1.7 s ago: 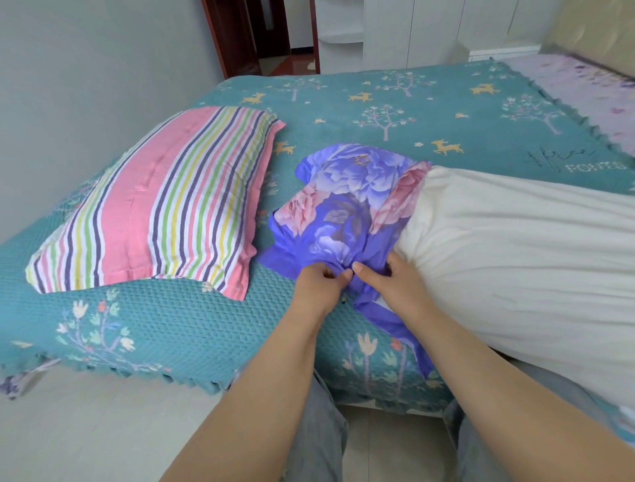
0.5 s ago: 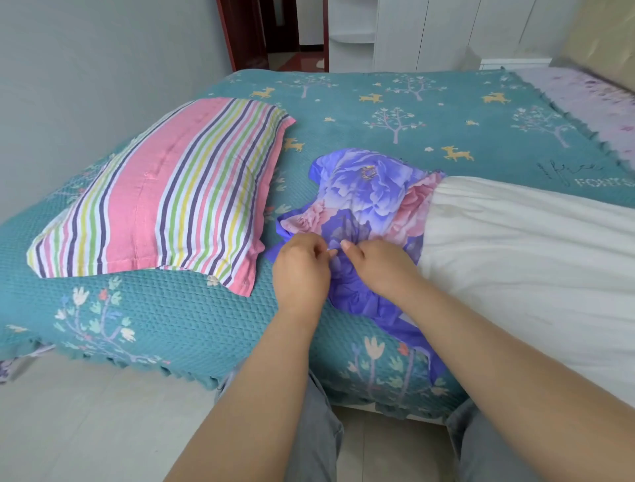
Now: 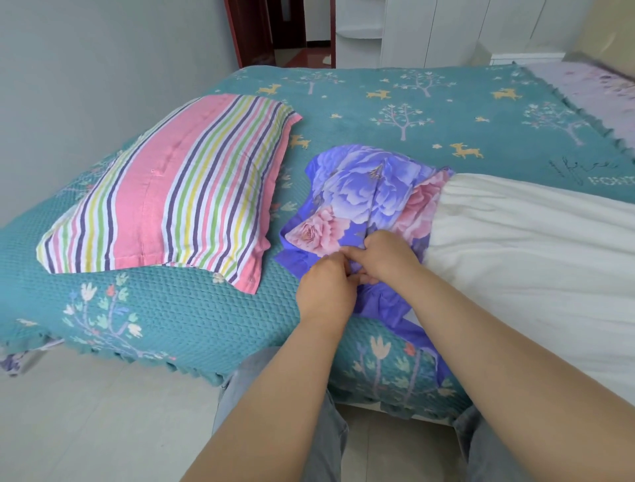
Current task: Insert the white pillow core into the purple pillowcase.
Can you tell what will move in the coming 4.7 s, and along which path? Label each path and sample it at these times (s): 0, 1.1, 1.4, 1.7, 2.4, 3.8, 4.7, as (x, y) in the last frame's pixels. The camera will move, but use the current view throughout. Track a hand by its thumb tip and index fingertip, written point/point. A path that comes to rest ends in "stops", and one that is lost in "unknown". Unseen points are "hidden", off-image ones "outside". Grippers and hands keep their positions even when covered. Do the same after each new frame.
purple floral pillowcase: (365, 214) (368, 194) (365, 217) (382, 218) (382, 234) (404, 251) (416, 224)
white pillow core: (531, 258) (514, 248) (523, 253) (564, 275) (626, 296) (606, 200) (611, 192)
left hand: (359, 267)/(344, 271) (335, 253)/(334, 270) (365, 278)/(351, 295) (341, 242)/(338, 264) (344, 236)/(329, 242) (329, 244)/(316, 223) (380, 251)/(361, 244)
right hand: (340, 248)/(366, 263) (321, 201)/(333, 219) (353, 250)/(374, 255) (416, 241)/(416, 251) (457, 249)/(451, 263) (552, 231)/(560, 202) (513, 158)/(514, 148)

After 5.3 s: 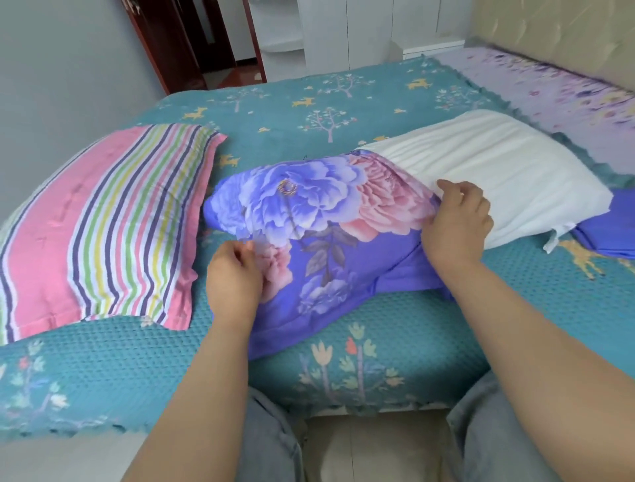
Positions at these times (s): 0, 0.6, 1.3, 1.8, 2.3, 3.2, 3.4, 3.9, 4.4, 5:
purple floral pillowcase: (327, 234) (344, 235) (348, 229) (346, 236) (348, 226) (352, 211) (357, 210) (349, 216) (343, 221) (348, 224)
white pillow core: (481, 174) (469, 187) (465, 186) (456, 188) (469, 185) (468, 182) (475, 181) (474, 188) (461, 186) (456, 185)
left hand: (244, 244)/(246, 255) (263, 263)/(252, 282) (258, 273)/(252, 301) (269, 309)/(262, 312) (311, 265)/(304, 234) (274, 234)/(271, 236) (271, 222)/(273, 230) (257, 218)/(260, 226) (271, 252)/(275, 256) (272, 250)/(270, 238)
right hand: (436, 219)/(443, 185) (297, 273)/(305, 274) (317, 281)/(341, 294) (310, 308)/(322, 301) (332, 290)/(345, 301) (287, 274)/(290, 266) (296, 274)/(295, 273) (290, 289)/(299, 283) (291, 252)/(302, 259) (312, 245)/(301, 235)

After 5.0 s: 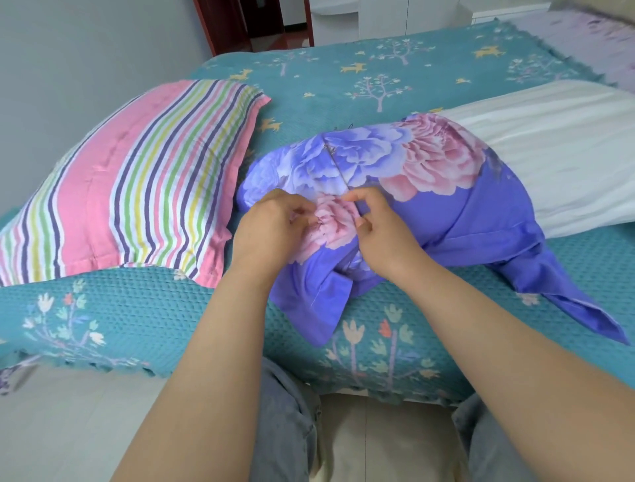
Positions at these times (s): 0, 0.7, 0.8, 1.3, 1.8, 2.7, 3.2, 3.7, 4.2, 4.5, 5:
purple floral pillowcase: (402, 194) (402, 193) (401, 192) (396, 197) (396, 201) (390, 208) (391, 201) (394, 201) (399, 195) (394, 204) (395, 201)
white pillow core: (551, 154) (557, 154) (554, 155) (531, 157) (540, 157) (528, 158) (533, 155) (542, 152) (547, 153) (548, 152) (557, 153)
left hand: (312, 215)/(312, 201) (323, 231)/(321, 217) (315, 234)/(311, 226) (364, 198)/(359, 194) (283, 278)/(299, 281) (315, 291)/(317, 293) (331, 282)/(334, 276) (300, 259)/(314, 256) (308, 277)/(316, 267) (270, 256)/(296, 260) (280, 226)/(293, 237)
right hand: (357, 214)/(346, 202) (364, 220)/(341, 205) (364, 220)/(341, 205) (332, 231)/(355, 247) (337, 257)/(358, 261) (332, 260)/(343, 271) (331, 229)/(327, 230) (353, 232)/(343, 239) (361, 215)/(356, 230) (344, 220)/(363, 250) (362, 232)/(384, 253)

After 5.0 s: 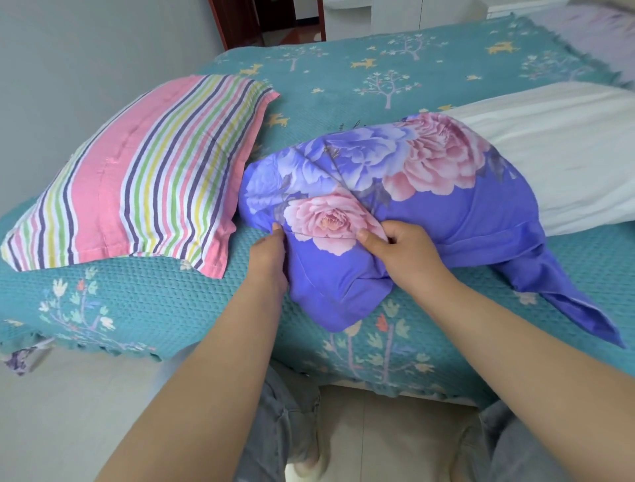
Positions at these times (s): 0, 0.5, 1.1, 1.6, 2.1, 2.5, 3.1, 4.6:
purple floral pillowcase: (395, 199) (393, 201) (401, 176) (391, 198) (380, 164) (380, 206) (380, 201) (345, 185)
white pillow core: (556, 154) (552, 151) (547, 156) (579, 149) (608, 161) (601, 154) (620, 155) (611, 168)
left hand: (282, 221)/(295, 232) (282, 216)/(286, 223) (315, 242)/(306, 273) (308, 250)/(314, 247) (257, 125)/(260, 127) (253, 222)/(242, 228) (252, 242)/(243, 254) (449, 162)/(455, 168)
right hand: (360, 228)/(381, 249) (368, 222)/(378, 239) (372, 189)/(380, 193) (403, 175)/(420, 166) (467, 186)/(473, 207) (513, 189)/(520, 199) (529, 142)/(523, 151) (482, 164)/(455, 182)

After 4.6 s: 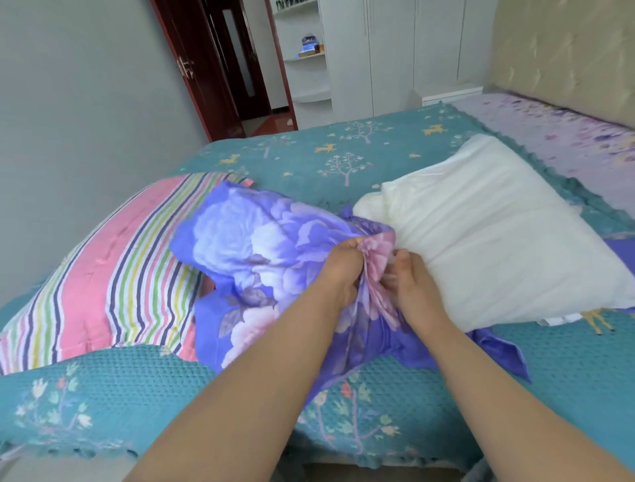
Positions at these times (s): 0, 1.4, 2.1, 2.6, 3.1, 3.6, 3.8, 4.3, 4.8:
purple floral pillowcase: (298, 268) (262, 315) (284, 325) (294, 342) (321, 354) (315, 368) (312, 364) (304, 364) (304, 369)
white pillow core: (486, 244) (444, 236) (455, 239) (444, 233) (444, 243) (425, 252) (422, 253) (421, 254) (421, 239)
left hand: (376, 244)/(384, 247) (227, 209)/(218, 216) (235, 232)/(244, 238) (249, 243)/(248, 260) (254, 278)/(260, 280) (254, 277)/(265, 278) (260, 273)/(263, 279) (259, 273)/(272, 268) (261, 263)/(261, 256)
right hand: (395, 247)/(385, 258) (250, 221)/(272, 224) (300, 195)/(302, 216) (271, 227)/(280, 244) (323, 257)/(341, 249) (251, 292)/(283, 300) (246, 290)/(265, 303) (248, 275)/(243, 279) (238, 278)/(239, 282)

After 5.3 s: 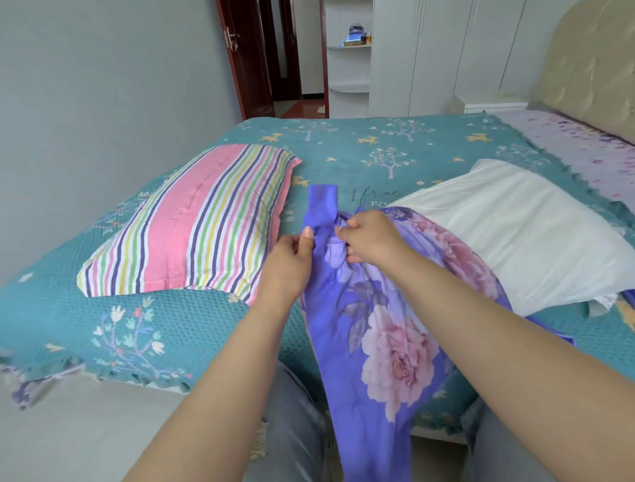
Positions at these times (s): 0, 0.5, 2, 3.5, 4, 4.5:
purple floral pillowcase: (387, 318) (390, 296) (367, 213) (405, 244) (385, 218) (386, 223)
white pillow core: (516, 234) (517, 220) (617, 220) outside outside outside
left hand: (309, 227)/(304, 253) (316, 229)/(313, 222) (266, 173)/(269, 154) (410, 163)/(418, 165) (290, 135)/(272, 117) (316, 134)/(303, 157)
right hand: (337, 232)/(346, 242) (400, 205)/(411, 205) (485, 97)/(508, 121) (440, 149)/(447, 160) (487, 150)/(488, 144) (499, 163)/(495, 161)

